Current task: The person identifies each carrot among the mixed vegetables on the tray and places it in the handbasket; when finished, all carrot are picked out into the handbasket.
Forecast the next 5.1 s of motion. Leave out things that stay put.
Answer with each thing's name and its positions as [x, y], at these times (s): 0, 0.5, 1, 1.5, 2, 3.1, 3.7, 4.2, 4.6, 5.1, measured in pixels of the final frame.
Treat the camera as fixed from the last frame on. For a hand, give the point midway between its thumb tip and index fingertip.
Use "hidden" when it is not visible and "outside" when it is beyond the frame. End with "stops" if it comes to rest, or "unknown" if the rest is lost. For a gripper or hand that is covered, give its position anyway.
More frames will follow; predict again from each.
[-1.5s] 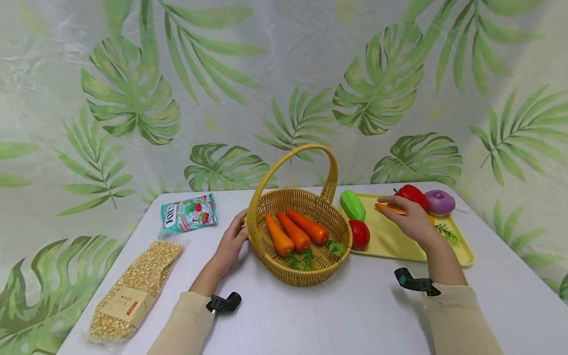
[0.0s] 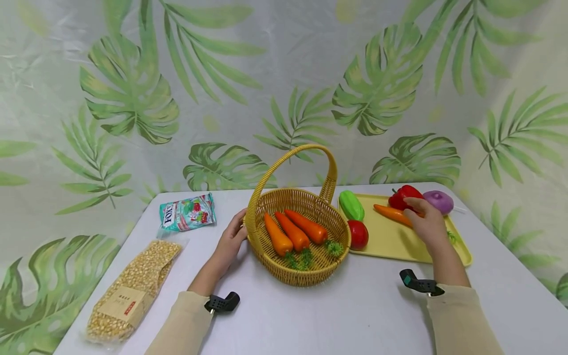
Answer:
orange carrot with green leaves: [397, 216] [402, 220] [394, 231] [388, 228] [386, 218] [346, 213] [333, 216] [316, 224] [314, 223] [311, 224]
right hand: [406, 202] [412, 208] [398, 221] [394, 229] [388, 218] [355, 217] [342, 218] [327, 227] [323, 226] [322, 224]

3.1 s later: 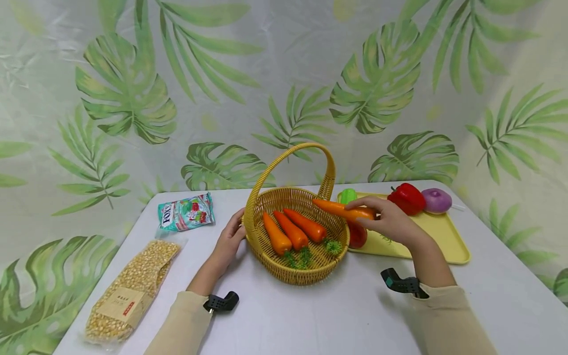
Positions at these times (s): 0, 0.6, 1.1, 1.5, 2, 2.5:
orange carrot with green leaves: [344, 211] [331, 215] [314, 222] [312, 222] [309, 223] [306, 222]
right hand: [353, 216] [340, 216] [326, 225] [321, 224] [321, 223] [319, 227]

